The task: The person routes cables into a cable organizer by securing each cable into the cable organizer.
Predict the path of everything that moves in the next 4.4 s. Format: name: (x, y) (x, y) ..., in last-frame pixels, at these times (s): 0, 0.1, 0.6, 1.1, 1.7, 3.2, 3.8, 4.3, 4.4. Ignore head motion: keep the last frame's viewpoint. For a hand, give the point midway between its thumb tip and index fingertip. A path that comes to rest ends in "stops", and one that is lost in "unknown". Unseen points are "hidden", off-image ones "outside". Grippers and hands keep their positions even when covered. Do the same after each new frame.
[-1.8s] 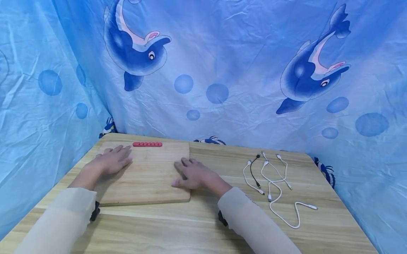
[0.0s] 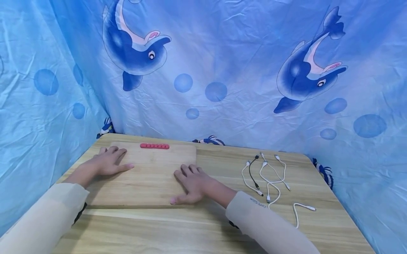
wooden board with red cable organizer: (146, 173) (147, 173) (155, 173) (164, 174) (176, 176) (187, 177) stops
left hand: (123, 158) (125, 158) (133, 159) (143, 160) (155, 160) (166, 161) (166, 162) (167, 163) (167, 165)

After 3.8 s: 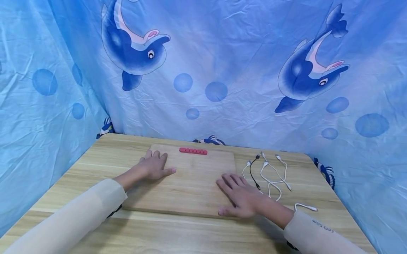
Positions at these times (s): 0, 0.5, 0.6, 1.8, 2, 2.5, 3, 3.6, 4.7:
wooden board with red cable organizer: (188, 178) (188, 179) (189, 180) (192, 184) stops
left hand: (166, 162) (167, 164) (167, 165) (169, 170) (168, 170) (183, 170) (203, 173) (227, 174) (251, 189)
right hand: (214, 196) (215, 197) (216, 198) (223, 203) (227, 197) (240, 182) (247, 170) (248, 161) (249, 159)

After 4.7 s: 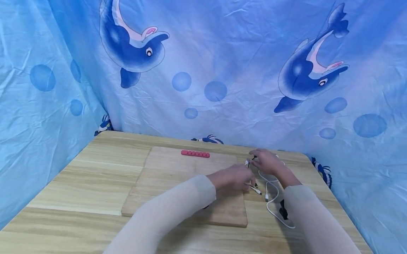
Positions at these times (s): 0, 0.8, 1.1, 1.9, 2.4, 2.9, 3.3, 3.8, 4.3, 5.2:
short white cable: (249, 184) (255, 189) (254, 186) (254, 181) (254, 180) (248, 179) (240, 180) (228, 182) (219, 181) (210, 176)
left hand: (248, 190) (257, 203) (258, 203) (256, 201) (257, 200) (246, 197) (238, 202) (222, 202) (213, 203) (207, 199)
right hand: (247, 159) (247, 164) (245, 165) (247, 168) (251, 164) (248, 163) (238, 163) (229, 163) (219, 161) (206, 157)

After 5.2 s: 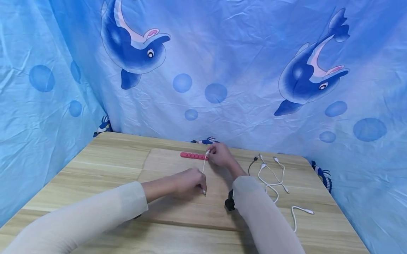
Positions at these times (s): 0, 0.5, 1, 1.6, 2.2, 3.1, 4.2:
left hand: (200, 194) (202, 192) (202, 190) (200, 191) (200, 191) (214, 181) (240, 180)
right hand: (204, 155) (205, 154) (204, 153) (203, 152) (203, 152) (221, 151) (255, 155)

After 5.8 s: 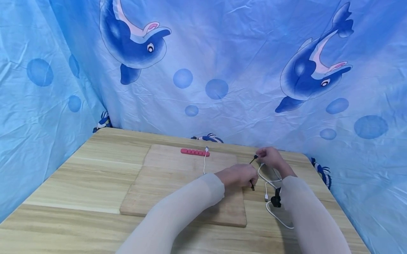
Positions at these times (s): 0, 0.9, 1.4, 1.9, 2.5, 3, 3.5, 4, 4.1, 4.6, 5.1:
short black cable: (249, 169) (248, 168) (247, 169) (250, 167) (249, 163) (239, 157) (225, 156) (216, 156) (215, 157) (208, 160) (202, 162)
left hand: (246, 188) (247, 189) (247, 190) (247, 190) (248, 186) (239, 176) (221, 177) (212, 180) (210, 180) (200, 183) (195, 185)
right hand: (255, 158) (253, 158) (254, 159) (253, 154) (249, 149) (239, 142) (226, 137) (218, 136) (216, 136) (209, 139) (202, 143)

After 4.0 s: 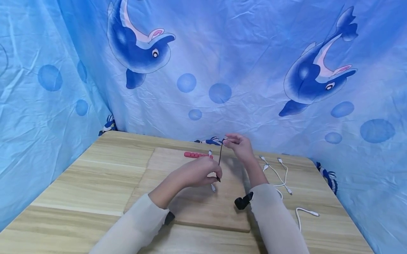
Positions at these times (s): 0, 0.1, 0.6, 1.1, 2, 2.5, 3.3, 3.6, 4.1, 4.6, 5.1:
short black cable: (219, 159) (218, 160) (211, 161) (204, 164) (200, 167) (204, 166) (207, 167) (206, 169) (205, 175) (201, 186) (201, 186)
left hand: (215, 183) (213, 184) (203, 186) (198, 188) (194, 187) (195, 190) (196, 190) (195, 191) (194, 191) (199, 188) (215, 185)
right hand: (221, 139) (219, 140) (213, 142) (205, 146) (203, 151) (203, 151) (203, 151) (203, 151) (204, 150) (214, 143) (239, 142)

